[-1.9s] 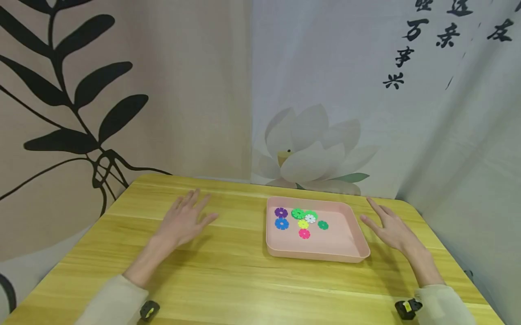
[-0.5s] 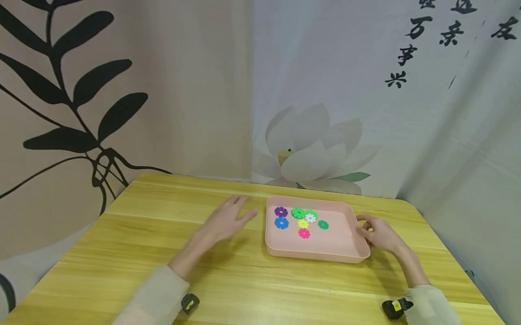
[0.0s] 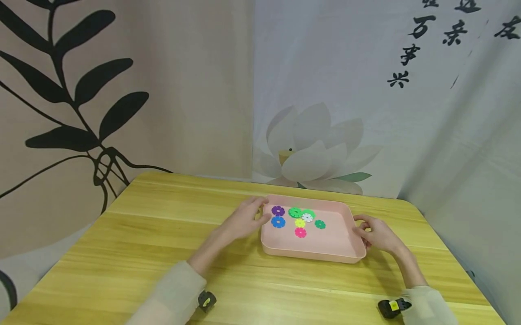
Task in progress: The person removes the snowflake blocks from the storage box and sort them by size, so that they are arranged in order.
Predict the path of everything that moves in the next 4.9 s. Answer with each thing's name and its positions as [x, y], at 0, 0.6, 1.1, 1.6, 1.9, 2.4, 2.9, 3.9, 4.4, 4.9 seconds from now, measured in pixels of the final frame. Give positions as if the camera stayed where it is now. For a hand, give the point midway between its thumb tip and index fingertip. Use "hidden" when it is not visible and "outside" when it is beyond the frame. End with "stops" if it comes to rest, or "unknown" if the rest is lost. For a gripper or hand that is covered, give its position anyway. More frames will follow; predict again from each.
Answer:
blue snowflake block: [278, 222] [278, 222] [280, 219] [284, 226] [286, 230] [288, 232] [285, 220] [257, 199] [244, 201] [248, 209]
left hand: [266, 208] [278, 215] [279, 216] [279, 224] [282, 230] [285, 226] [280, 216] [251, 196] [237, 198] [240, 206]

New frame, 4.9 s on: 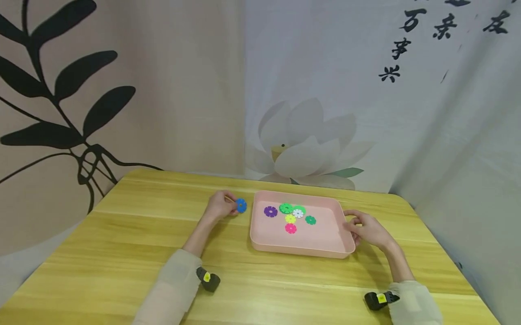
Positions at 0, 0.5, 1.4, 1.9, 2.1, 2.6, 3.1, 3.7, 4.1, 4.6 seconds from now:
purple snowflake block: [270, 211] [270, 211] [270, 211] [270, 211] [270, 211] [270, 211] [273, 210] [280, 220] [281, 224] [281, 217]
left hand: [232, 203] [232, 206] [239, 199] [255, 198] [264, 200] [274, 203] [276, 209] [277, 219] [278, 221] [276, 212]

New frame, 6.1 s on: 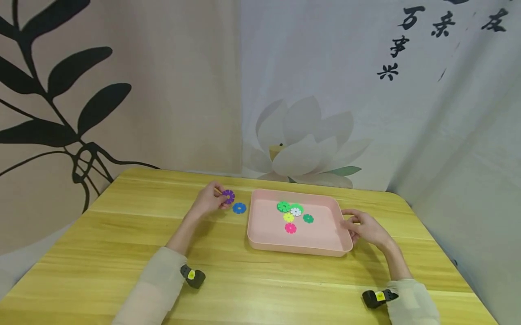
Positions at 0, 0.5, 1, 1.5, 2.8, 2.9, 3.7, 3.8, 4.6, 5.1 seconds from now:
purple snowflake block: [228, 197] [224, 205] [227, 207] stops
left hand: [221, 195] [217, 203] [217, 205] [218, 204] [263, 197] [266, 198] [282, 208] [281, 208] [278, 214] [276, 204]

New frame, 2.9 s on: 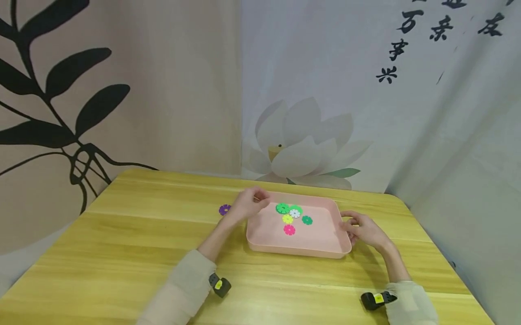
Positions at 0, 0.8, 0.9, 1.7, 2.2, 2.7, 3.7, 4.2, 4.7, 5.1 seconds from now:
light green snowflake block: [282, 209] [282, 209] [282, 209] [281, 214] [280, 210] [267, 200] [217, 200] [211, 206] stops
left hand: [264, 200] [280, 210] [280, 210] [277, 216] [275, 206] [260, 196] [210, 197] [203, 204] stops

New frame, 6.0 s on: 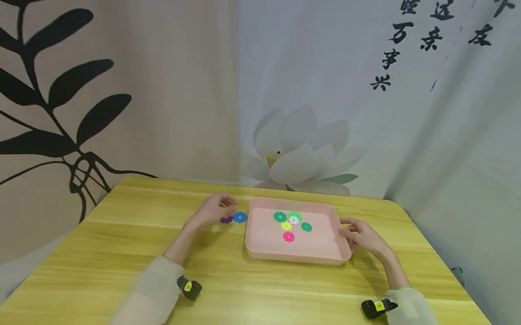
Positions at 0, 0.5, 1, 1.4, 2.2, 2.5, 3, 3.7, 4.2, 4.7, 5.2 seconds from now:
large dark green snowflake block: [280, 217] [280, 217] [280, 217] [280, 217] [279, 225] [280, 223] [267, 215] [235, 200] [210, 200] [193, 209] [194, 215]
left hand: [232, 206] [260, 209] [277, 212] [279, 212] [277, 224] [278, 222] [265, 214] [232, 197] [206, 196] [189, 206] [190, 213]

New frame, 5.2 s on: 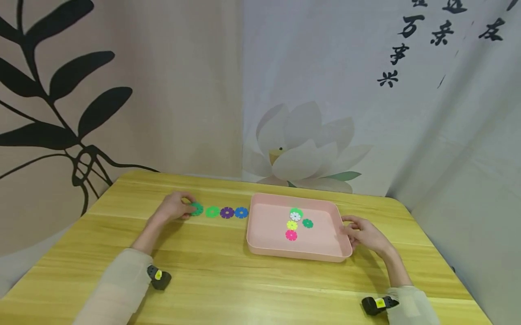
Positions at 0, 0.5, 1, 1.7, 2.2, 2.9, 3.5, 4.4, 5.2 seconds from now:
light green snowflake block: [296, 212] [296, 212] [296, 212] [296, 212] [296, 212] [296, 212] [297, 214] [297, 217] [282, 204]
left hand: [192, 207] [192, 208] [194, 202] [238, 201] [270, 210] [289, 212] [292, 212] [291, 214] [275, 200]

